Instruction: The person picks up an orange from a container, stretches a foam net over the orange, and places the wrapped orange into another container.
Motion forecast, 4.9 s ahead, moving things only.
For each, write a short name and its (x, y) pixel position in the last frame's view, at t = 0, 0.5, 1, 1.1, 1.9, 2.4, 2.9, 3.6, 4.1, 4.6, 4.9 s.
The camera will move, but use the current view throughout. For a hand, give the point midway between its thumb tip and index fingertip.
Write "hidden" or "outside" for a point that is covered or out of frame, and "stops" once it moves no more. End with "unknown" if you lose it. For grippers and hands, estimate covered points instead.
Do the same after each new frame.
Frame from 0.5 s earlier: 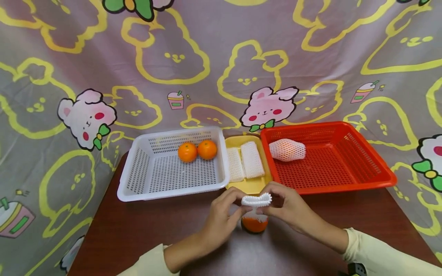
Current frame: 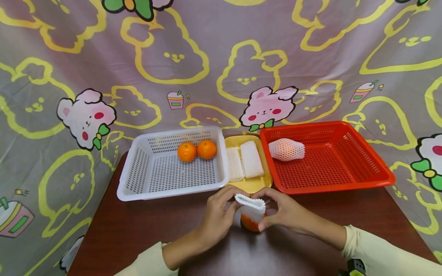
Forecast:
white foam net: (252, 209) (251, 210) (251, 211) (251, 211) (249, 201) (245, 200) (247, 200) (247, 196) (250, 210) (253, 215) (254, 216)
left hand: (248, 200) (248, 199) (246, 198) (246, 198) (248, 193) (246, 198) (248, 201) (237, 186) (234, 196) (237, 205) (237, 206)
right hand: (253, 212) (254, 202) (251, 209) (251, 208) (248, 199) (248, 197) (249, 196) (261, 185) (260, 199) (262, 204) (264, 208)

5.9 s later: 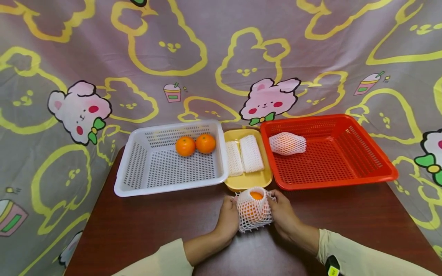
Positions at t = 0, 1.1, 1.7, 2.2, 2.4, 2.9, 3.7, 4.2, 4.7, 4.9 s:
orange: (253, 208) (249, 201) (259, 193) (257, 187) (255, 187) (253, 187) (261, 187) (310, 142) (325, 132) (322, 138)
white foam net: (253, 209) (249, 205) (258, 200) (257, 194) (255, 193) (253, 193) (261, 192) (310, 142) (323, 132) (322, 139)
left hand: (237, 200) (241, 197) (241, 194) (248, 183) (249, 184) (245, 185) (251, 187) (278, 183) (291, 186) (291, 186)
right hand: (264, 197) (262, 196) (260, 194) (259, 189) (258, 187) (258, 187) (266, 188) (312, 145) (325, 135) (322, 139)

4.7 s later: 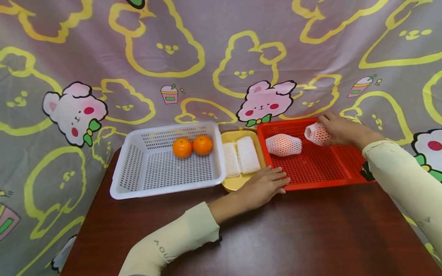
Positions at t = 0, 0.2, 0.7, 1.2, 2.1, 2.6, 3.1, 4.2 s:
orange: (320, 133) (318, 140) (313, 143) (313, 142) (315, 142) stops
white foam net: (318, 133) (318, 140) (313, 143) (314, 143) (316, 142) stops
left hand: (288, 187) (287, 186) (286, 184) (286, 182) (286, 183) (280, 180) (195, 140) (178, 145)
right hand: (321, 136) (318, 140) (311, 143) (313, 142) (315, 141) (291, 137) (214, 137) (181, 147)

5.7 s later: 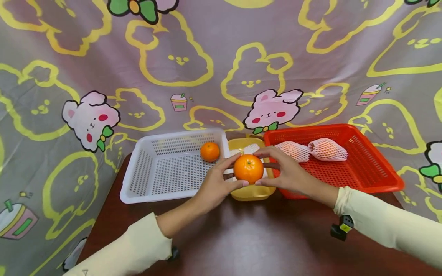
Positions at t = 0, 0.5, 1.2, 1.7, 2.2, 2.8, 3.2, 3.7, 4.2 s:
orange: (249, 169) (256, 206) (258, 229) stops
left hand: (245, 167) (254, 205) (255, 228) stops
right hand: (253, 169) (263, 207) (262, 230) (263, 229) (258, 213) (237, 157) (237, 156) (238, 156) (239, 147)

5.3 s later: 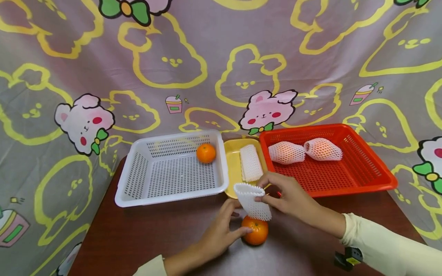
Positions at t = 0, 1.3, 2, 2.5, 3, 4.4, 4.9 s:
white foam net: (253, 202) (247, 212) (244, 209) (243, 209) (243, 208) (256, 226) (255, 229)
left hand: (251, 218) (250, 201) (248, 200) unknown
right hand: (256, 197) (256, 201) (253, 204) (253, 203) (253, 201) (265, 209) (266, 214)

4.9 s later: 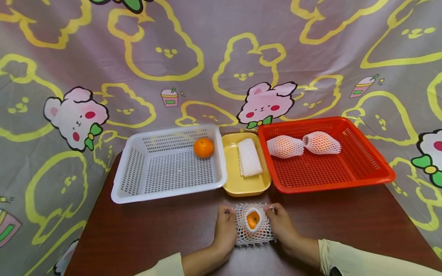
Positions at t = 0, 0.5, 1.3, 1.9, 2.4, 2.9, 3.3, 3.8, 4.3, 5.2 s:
orange: (253, 225) (253, 224) (250, 214) (249, 213) (245, 205) (244, 198) (253, 192) (250, 189) (249, 190) (277, 177)
white foam net: (253, 225) (253, 225) (250, 214) (249, 215) (246, 209) (244, 203) (252, 197) (250, 193) (249, 195) (278, 178)
left hand: (234, 212) (236, 212) (238, 204) (240, 202) (238, 195) (239, 193) (235, 190) (245, 186) (243, 188) (257, 180)
right hand: (265, 209) (264, 209) (256, 195) (253, 199) (256, 197) (252, 199) (256, 194) (255, 190) (256, 190) (278, 176)

